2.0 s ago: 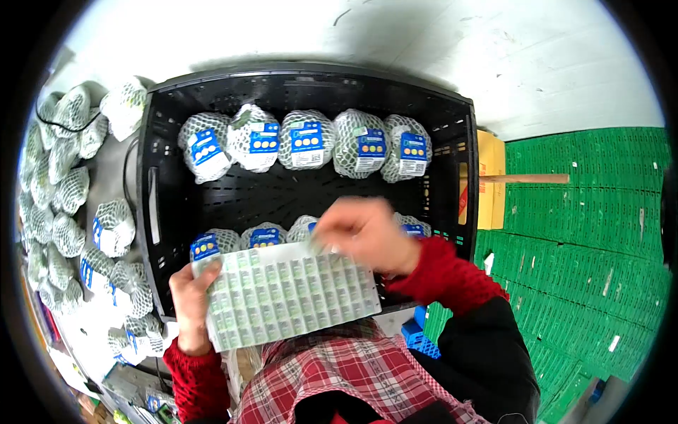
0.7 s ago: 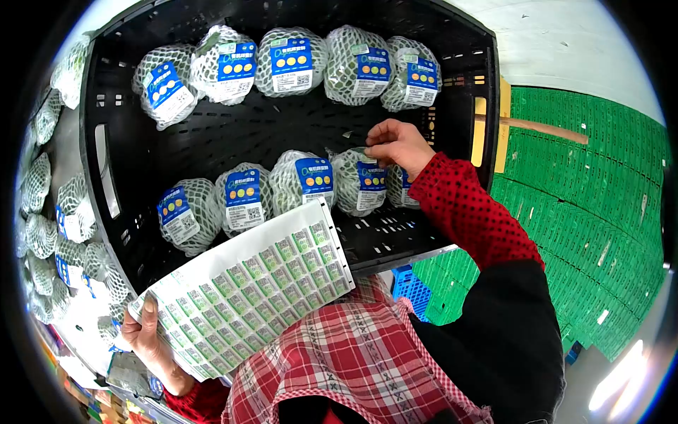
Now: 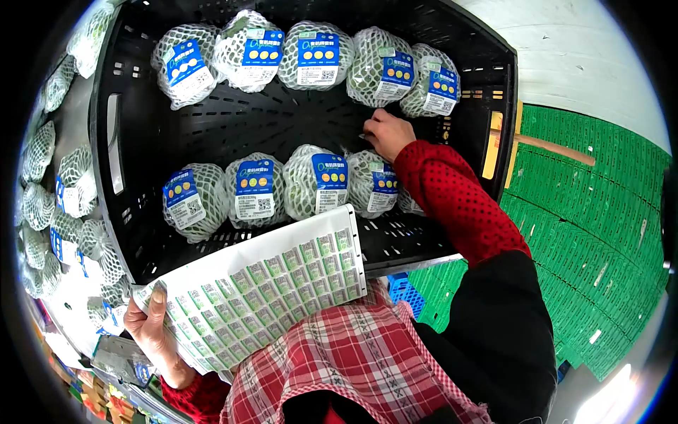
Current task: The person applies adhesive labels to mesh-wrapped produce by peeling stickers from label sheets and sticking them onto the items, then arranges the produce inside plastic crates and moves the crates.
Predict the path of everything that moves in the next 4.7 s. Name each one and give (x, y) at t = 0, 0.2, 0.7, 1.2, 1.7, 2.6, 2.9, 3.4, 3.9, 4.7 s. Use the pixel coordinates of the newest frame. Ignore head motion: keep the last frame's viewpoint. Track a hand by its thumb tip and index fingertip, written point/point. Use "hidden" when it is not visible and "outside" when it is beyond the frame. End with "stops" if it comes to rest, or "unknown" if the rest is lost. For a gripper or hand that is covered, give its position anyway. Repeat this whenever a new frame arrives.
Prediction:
sheet of green stickers: (257, 288) (254, 296) (261, 312) (246, 342) (221, 356) (232, 350) (211, 360) (194, 339) (182, 347) (134, 410)
left hand: (159, 292)/(156, 284) (154, 304)/(150, 295) (162, 319)/(157, 309) (166, 331)/(166, 327) (173, 333)/(175, 326) (173, 332)/(178, 326) (169, 333)/(174, 327) (148, 333)/(152, 327) (149, 343)/(148, 335) outside
right hand: (367, 141)/(366, 129) (367, 141)/(370, 137) (319, 164)/(326, 163) (283, 211)/(282, 188) (217, 319)/(207, 313) (212, 242)/(217, 222) (196, 325)/(195, 323) (145, 198)/(157, 195) (151, 221)/(168, 187) (101, 370)/(82, 363)

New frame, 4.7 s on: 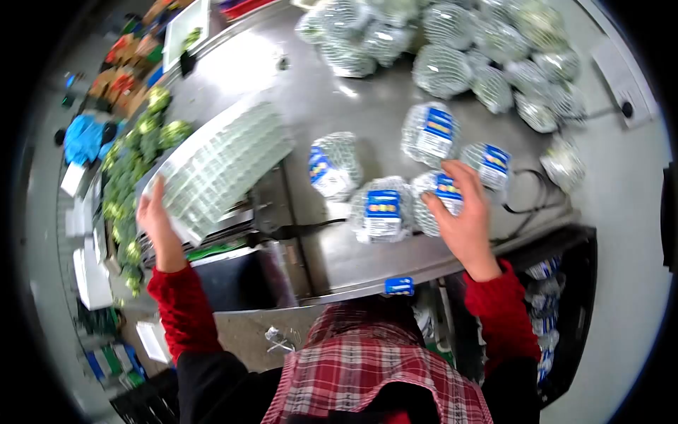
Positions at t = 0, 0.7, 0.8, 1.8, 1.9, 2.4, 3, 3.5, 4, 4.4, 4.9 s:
sheet of green stickers: (220, 167) (211, 247) (202, 242) (231, 248) (226, 249) (233, 253) (290, 219) (334, 201) (343, 196) (275, 210) (283, 213)
mesh-wrapped broccoli: (334, 166) (334, 166) (334, 166) (334, 166) (334, 166) (345, 177) (351, 167) stops
left hand: (156, 180)/(158, 178) (208, 221)/(198, 211) (210, 217)/(196, 207) (214, 264)/(213, 248) (214, 266)/(214, 250) (225, 270)/(223, 259) (259, 233)/(256, 221) (290, 211)/(288, 200) (304, 198)/(301, 193) (225, 169)/(233, 166) (210, 166)/(217, 171)
right hand: (424, 196)/(444, 164) (214, 215)/(189, 188) (208, 213)/(179, 193) (293, 160)/(301, 164) (289, 166)/(296, 169) (311, 168)/(317, 165) (377, 109)/(388, 112) (442, 103)/(457, 93) (450, 164)/(454, 151) (352, 194)/(353, 155) (365, 193)/(365, 171)

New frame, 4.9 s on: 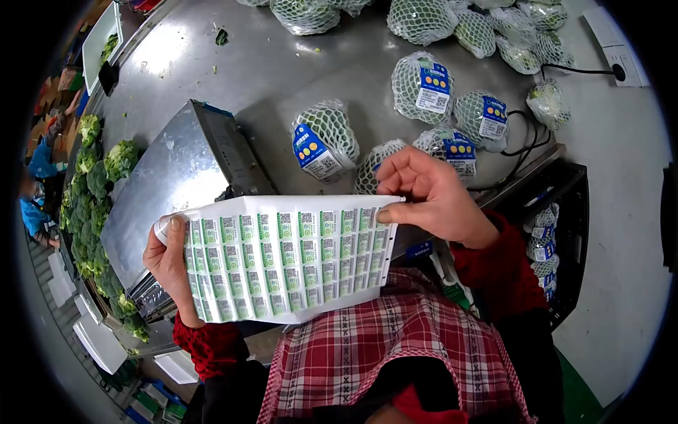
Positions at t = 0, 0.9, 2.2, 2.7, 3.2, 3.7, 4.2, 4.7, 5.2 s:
sheet of green stickers: (286, 258) (298, 256) (288, 271) (307, 248) (289, 257) (159, 325) (192, 314) (190, 327) (169, 281)
left hand: (170, 217)/(180, 218) (193, 227)/(197, 229) (207, 251)/(208, 250) (208, 228)/(212, 231) (199, 248)/(202, 244) (122, 394)/(111, 386) (170, 344)/(168, 344) (148, 351)/(145, 341) (145, 309)/(135, 308)
right hand: (384, 210)/(375, 178) (393, 213)/(391, 197) (366, 227)/(363, 215) (517, 91)/(515, 93) (484, 92)/(486, 95) (217, 320)/(198, 313) (231, 331)/(211, 334) (232, 368)/(206, 356) (241, 336)/(219, 331)

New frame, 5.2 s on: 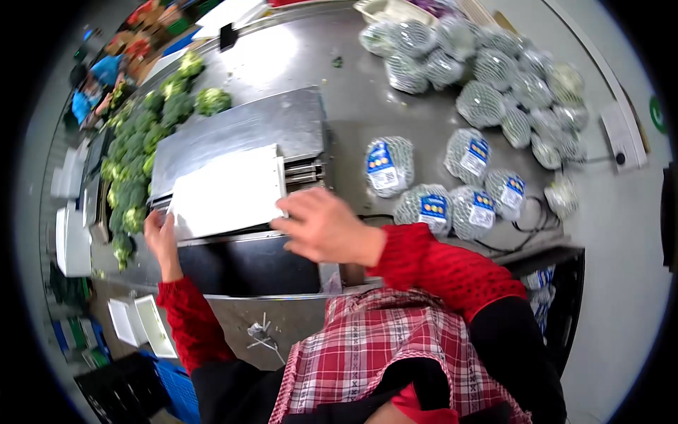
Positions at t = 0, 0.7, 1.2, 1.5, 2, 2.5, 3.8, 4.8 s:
mesh-wrapped broccoli: (389, 166) (385, 138) (435, 150) (472, 174) (518, 265) (526, 266) stops
mesh-wrapped broccoli: (425, 210) (464, 196) (441, 239) (442, 247) (442, 247) (416, 246) (524, 292) (517, 295)
mesh-wrapped broccoli: (471, 212) (471, 212) (471, 212) (471, 212) (471, 212) (471, 212) (528, 323) (529, 330)
mesh-wrapped broccoli: (467, 155) (467, 155) (467, 155) (467, 155) (467, 155) (467, 155) (467, 155) (509, 148)
mesh-wrapped broccoli: (505, 194) (505, 194) (505, 194) (505, 194) (505, 194) (505, 194) (505, 194) (552, 171)
left hand: (167, 216)/(157, 211) (419, 131)/(384, 111) (452, 142)/(448, 136) (525, 199)/(509, 142) (529, 288)/(550, 271) (426, 252)/(422, 202) (529, 317)/(551, 308) (520, 143)/(511, 137)
right hand: (295, 244)/(284, 224) (444, 204)/(462, 179) (440, 233)/(461, 208) (518, 249)/(527, 228) (557, 307)/(544, 299) (517, 207)/(533, 196) (551, 330)/(547, 325) (578, 189)/(566, 172)

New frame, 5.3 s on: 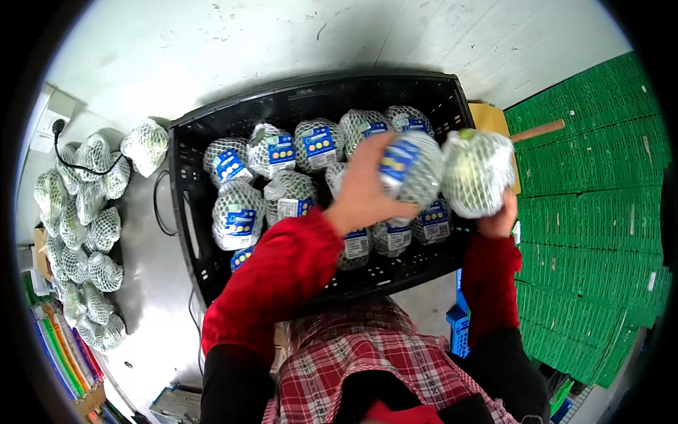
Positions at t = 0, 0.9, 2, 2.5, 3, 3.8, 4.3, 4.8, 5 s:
black plastic crate: (323, 196) (323, 196) hidden hidden outside outside outside outside outside
mesh-wrapped broccoli: (238, 215) (238, 215) (238, 215) (365, 375) outside outside (521, 419) outside outside
mesh-wrapped broccoli: (290, 197) (290, 197) (290, 197) (373, 346) outside outside outside outside outside
mesh-wrapped broccoli: (339, 180) (339, 180) (339, 180) (390, 336) (417, 422) outside outside outside outside
mesh-wrapped broccoli: (410, 170) (381, 193) (399, 257) (411, 362) (413, 410) outside outside outside outside
mesh-wrapped broccoli: (477, 173) (427, 183) hidden hidden outside outside outside outside outside
left hand: (410, 209)/(391, 136) (392, 211)/(376, 160) unknown
right hand: (505, 189)/(489, 157) (419, 190)/(445, 156) unknown

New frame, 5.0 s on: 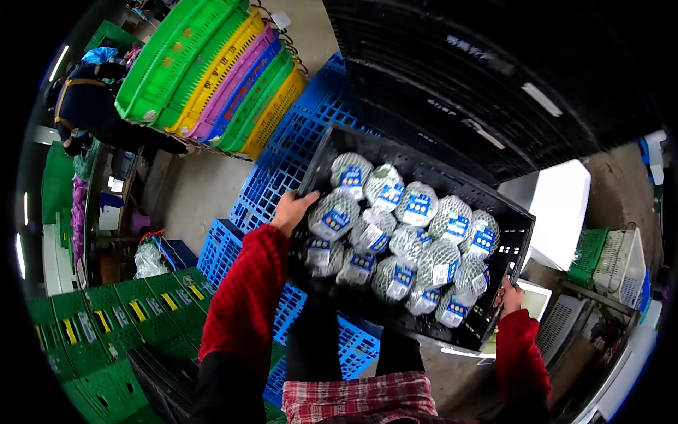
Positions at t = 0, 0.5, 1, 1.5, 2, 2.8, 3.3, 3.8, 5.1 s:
black plastic crate: (405, 238) (408, 215) (405, 216) (405, 216) (405, 216) hidden hidden hidden hidden
mesh-wrapped broccoli: (334, 215) (349, 185) (367, 239) (367, 239) hidden hidden hidden hidden hidden
mesh-wrapped broccoli: (372, 230) (375, 203) (379, 210) (379, 210) hidden hidden hidden hidden hidden
mesh-wrapped broccoli: (410, 244) (407, 217) (408, 221) (408, 221) hidden hidden hidden hidden hidden
mesh-wrapped broccoli: (438, 263) (429, 238) (430, 240) (430, 240) hidden hidden hidden hidden hidden
mesh-wrapped broccoli: (472, 276) (451, 222) (464, 264) (476, 316) hidden hidden hidden hidden hidden
left hand: (316, 194)/(303, 199) (341, 153)/(323, 154) outside outside outside outside unknown
right hand: (504, 276)/(503, 285) (486, 241)/(485, 251) (420, 310)/(428, 297) (470, 393)/(476, 380) outside outside outside unknown

